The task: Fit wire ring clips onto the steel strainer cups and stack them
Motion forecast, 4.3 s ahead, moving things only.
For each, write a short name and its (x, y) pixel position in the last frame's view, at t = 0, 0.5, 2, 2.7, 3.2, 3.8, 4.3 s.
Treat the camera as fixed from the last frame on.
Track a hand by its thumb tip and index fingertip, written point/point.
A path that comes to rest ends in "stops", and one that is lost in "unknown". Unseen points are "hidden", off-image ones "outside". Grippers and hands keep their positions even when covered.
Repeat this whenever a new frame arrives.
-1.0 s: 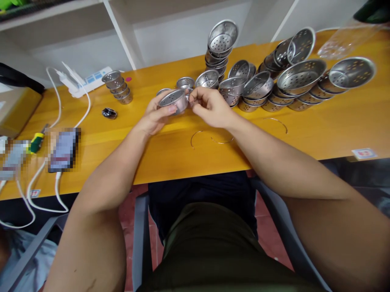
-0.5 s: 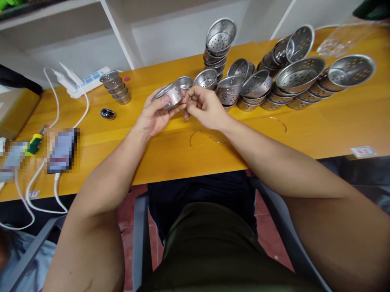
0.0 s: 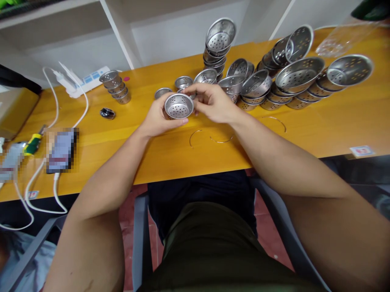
thin wire ring clip: (193, 97) (194, 96) (189, 96) (189, 96) (184, 105) (183, 109) (182, 116)
left hand: (186, 128)/(183, 99) (186, 133)/(185, 94) (183, 126)/(172, 93) (186, 126)/(182, 98) (193, 131)/(185, 99) (196, 129)/(188, 105) (188, 132)/(185, 106)
right hand: (181, 108)/(180, 100) (185, 103)/(185, 97) (180, 99)/(185, 98) (180, 99)/(186, 98) (178, 101)/(184, 103) (177, 105)/(181, 107) (186, 123)/(187, 116)

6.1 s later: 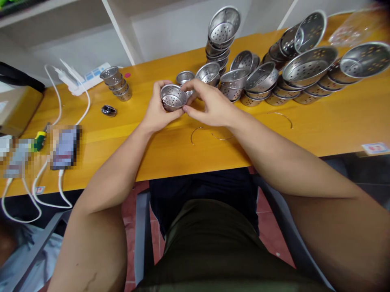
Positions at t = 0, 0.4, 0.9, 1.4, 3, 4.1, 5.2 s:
perforated steel strainer cup: (173, 97) (173, 97) (177, 96) (177, 95) (125, 85) (127, 78) (122, 78)
perforated steel strainer cup: (110, 75) (110, 75) (110, 75) (110, 75) hidden (131, 88) (126, 87)
perforated steel strainer cup: (119, 88) (119, 88) (119, 88) (119, 88) hidden hidden (137, 95)
perforated steel strainer cup: (125, 95) (125, 95) (125, 95) (125, 95) hidden (142, 102) (138, 102)
left hand: (185, 113)/(171, 86) (187, 113)/(171, 84) (186, 111)/(173, 82) (187, 114)/(174, 83) (144, 93)/(116, 73) (140, 84)/(132, 83) (141, 79)/(120, 73)
right hand: (181, 116)/(175, 100) (178, 117)/(176, 104) (177, 105)/(175, 97) (171, 111)/(171, 104) (188, 86)/(188, 90) (178, 104)/(183, 106) (177, 108)/(183, 108)

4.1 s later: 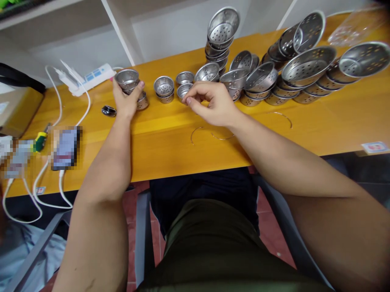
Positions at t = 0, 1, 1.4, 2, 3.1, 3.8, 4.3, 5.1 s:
perforated steel strainer cup: (127, 79) (122, 79) (121, 78) (136, 74) (131, 83) (121, 84) (135, 85) (163, 86)
perforated steel strainer cup: (131, 88) (126, 88) (125, 87) (147, 83) (134, 91) (124, 92) (126, 94) (130, 99)
perforated steel strainer cup: hidden (136, 96) (138, 97) (157, 101) (140, 103) stops
perforated steel strainer cup: (142, 103) (139, 103) (140, 108) (161, 113) (184, 108) (183, 111) (176, 112) (170, 116)
left hand: (140, 85)/(132, 84) (141, 80)/(120, 74) (138, 75)/(124, 73) (149, 69)/(147, 74) (146, 85)/(135, 83) (136, 85)/(120, 86) unknown
right hand: (178, 104)/(183, 106) (177, 109)/(183, 109) (177, 109)/(182, 110) (170, 131)/(165, 102) (183, 122)/(183, 100) (184, 124)/(182, 104) (181, 123)/(181, 106) (198, 133)/(196, 133)

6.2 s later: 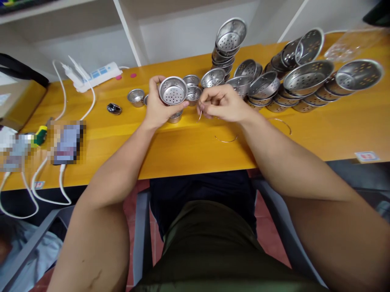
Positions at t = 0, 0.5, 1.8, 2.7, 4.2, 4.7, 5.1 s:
perforated steel strainer cup: (173, 92) (176, 91) (191, 104) (186, 100) (182, 95) (148, 81) (154, 79)
thin wire ring clip: (200, 112) (204, 91) (193, 101) (192, 99) hidden hidden hidden
left hand: (183, 110)/(166, 79) (181, 113)/(175, 80) (201, 125)/(194, 93) (195, 120)/(190, 88) (191, 114)/(181, 81) (157, 85)/(143, 73) (162, 88)/(149, 71)
right hand: (195, 114)/(202, 111) (197, 84)/(199, 85) (184, 103)/(185, 97) (193, 104)/(197, 102) (183, 117)/(178, 103) (198, 86)/(199, 79) (203, 79)/(203, 79)

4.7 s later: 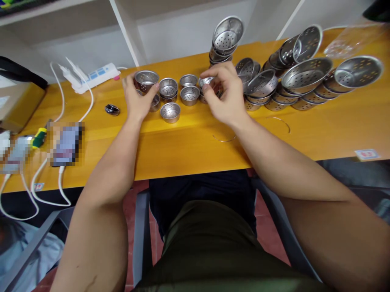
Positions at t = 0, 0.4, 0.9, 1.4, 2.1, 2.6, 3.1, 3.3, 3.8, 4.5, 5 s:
perforated steel strainer cup: (146, 81) (152, 79) (153, 76) (184, 90) (186, 90) stops
perforated steel strainer cup: (155, 102) (155, 102) (155, 102) (155, 102) (155, 102) (143, 81) (151, 74) (150, 73) (152, 77) (160, 82) (173, 91)
thin wire ring clip: (226, 140) (226, 140) (226, 140) (226, 140) (226, 140) (226, 140) (216, 141) (211, 138) (197, 147) (199, 117) (200, 86)
left hand: (155, 85)/(141, 73) (160, 89)/(147, 71) (162, 85)/(146, 68) (187, 107)/(174, 76) (165, 107)/(152, 86) (156, 94)/(137, 64) (162, 90)/(137, 56) (163, 92)/(134, 55) (168, 92)/(144, 55) (177, 96)/(155, 62) (181, 109)/(168, 81)
right hand: (195, 86)/(196, 79) (200, 78)/(200, 79) (186, 111)/(184, 100) (184, 104)/(186, 101) (184, 102)/(185, 93) unknown

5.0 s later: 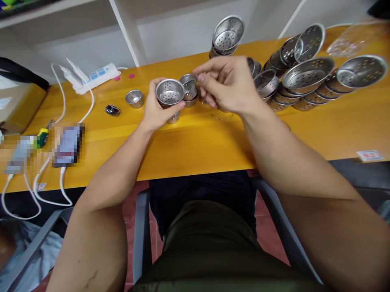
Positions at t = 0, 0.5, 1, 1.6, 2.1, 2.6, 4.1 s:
perforated steel strainer cup: (170, 93) (182, 100) (184, 103) (179, 102) (179, 102) (179, 103) hidden
thin wire ring clip: (199, 88) (192, 102) (190, 99) (185, 101) (182, 106) (182, 107) hidden
left hand: (180, 110)/(167, 81) (191, 119)/(181, 90) (191, 123)/(182, 91) (189, 115)/(183, 95) (189, 120)/(181, 94) (190, 119)/(181, 95) unknown
right hand: (190, 83)/(192, 80) (183, 93)/(182, 93) (180, 92)/(184, 95) (179, 97)/(184, 100) (181, 113)/(187, 105) (178, 116)/(187, 107) (184, 101)/(182, 92)

